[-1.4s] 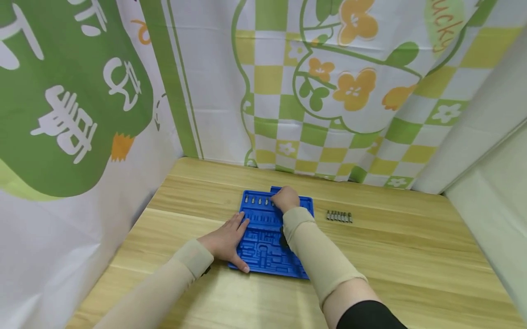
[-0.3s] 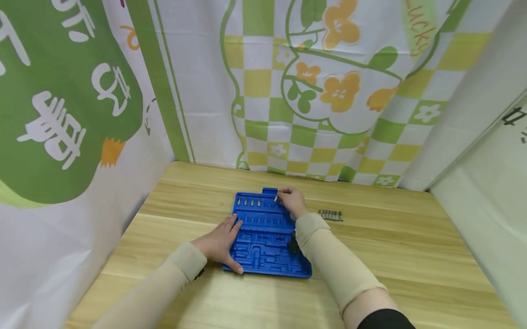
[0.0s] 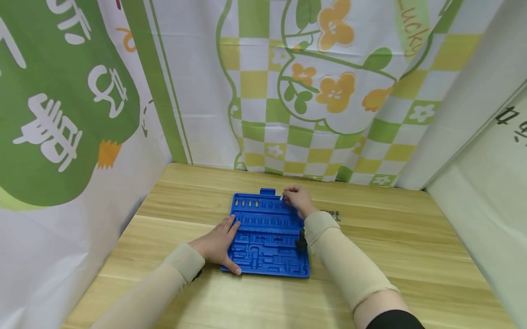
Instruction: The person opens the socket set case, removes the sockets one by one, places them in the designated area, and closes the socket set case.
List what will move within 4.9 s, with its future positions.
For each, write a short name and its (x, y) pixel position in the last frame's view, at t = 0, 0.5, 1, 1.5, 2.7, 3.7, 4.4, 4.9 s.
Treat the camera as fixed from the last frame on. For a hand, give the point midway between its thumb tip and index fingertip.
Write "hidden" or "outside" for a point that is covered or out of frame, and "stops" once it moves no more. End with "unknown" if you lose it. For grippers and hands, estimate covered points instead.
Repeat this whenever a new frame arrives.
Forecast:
small silver socket: (282, 197) (309, 195) (333, 201) (345, 214) (340, 215) stops
right hand: (287, 191) (314, 189) (338, 194) (348, 208) (343, 212) unknown

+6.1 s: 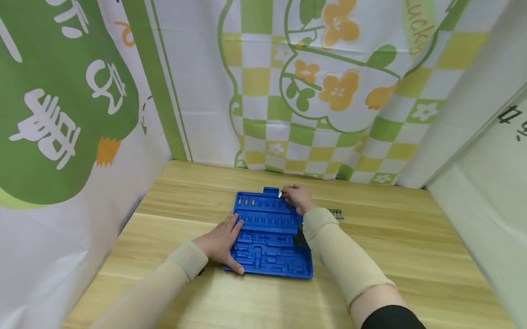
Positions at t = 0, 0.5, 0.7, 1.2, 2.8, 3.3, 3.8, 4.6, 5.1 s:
small silver socket: (280, 195) (307, 197) (317, 199) (354, 210) (344, 214) stops
right hand: (286, 189) (311, 190) (321, 192) (355, 203) (347, 209) unknown

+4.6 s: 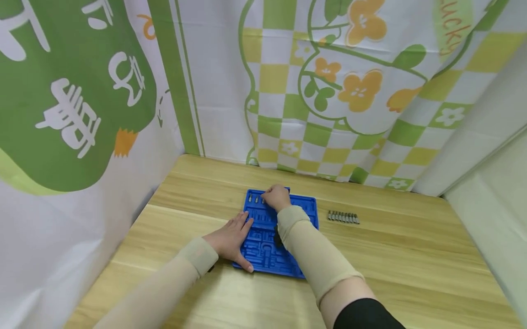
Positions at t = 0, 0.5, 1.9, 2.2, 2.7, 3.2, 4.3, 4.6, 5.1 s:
small silver socket: (263, 200) (264, 200) (302, 194) (315, 195) (348, 202) (365, 217) (362, 220) stops
right hand: (269, 198) (268, 197) (309, 188) (320, 189) (349, 196) (367, 211) unknown

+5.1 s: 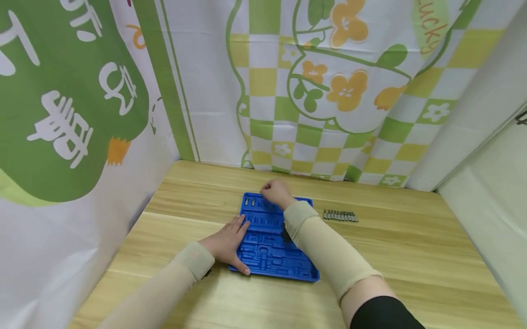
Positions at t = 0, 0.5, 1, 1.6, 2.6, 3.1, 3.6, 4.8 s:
small silver socket: (253, 203) (253, 203) (252, 203) (254, 203) (255, 199) (272, 196) (314, 195) (364, 218)
right hand: (266, 192) (261, 200) (257, 201) (260, 193) (261, 195) (277, 190) (317, 189) (366, 212)

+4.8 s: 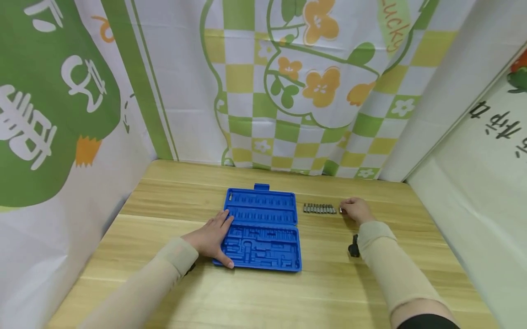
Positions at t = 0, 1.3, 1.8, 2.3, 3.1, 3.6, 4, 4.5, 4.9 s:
right hand: (343, 204) (342, 202) (293, 179) (246, 193) (235, 194) (236, 190) (239, 188) (233, 189) (233, 189)

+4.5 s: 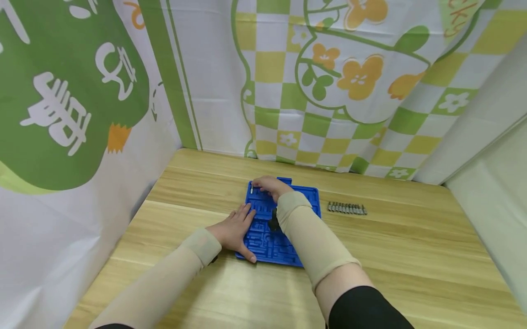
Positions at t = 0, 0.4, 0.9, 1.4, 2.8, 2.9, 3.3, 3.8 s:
small silver socket: (251, 190) (251, 190) (251, 190) (251, 190) (253, 189) (253, 189) (259, 182) (273, 183)
right hand: (255, 183) (256, 183) (257, 184) (258, 184) (257, 186) (257, 185) (266, 177) (280, 177)

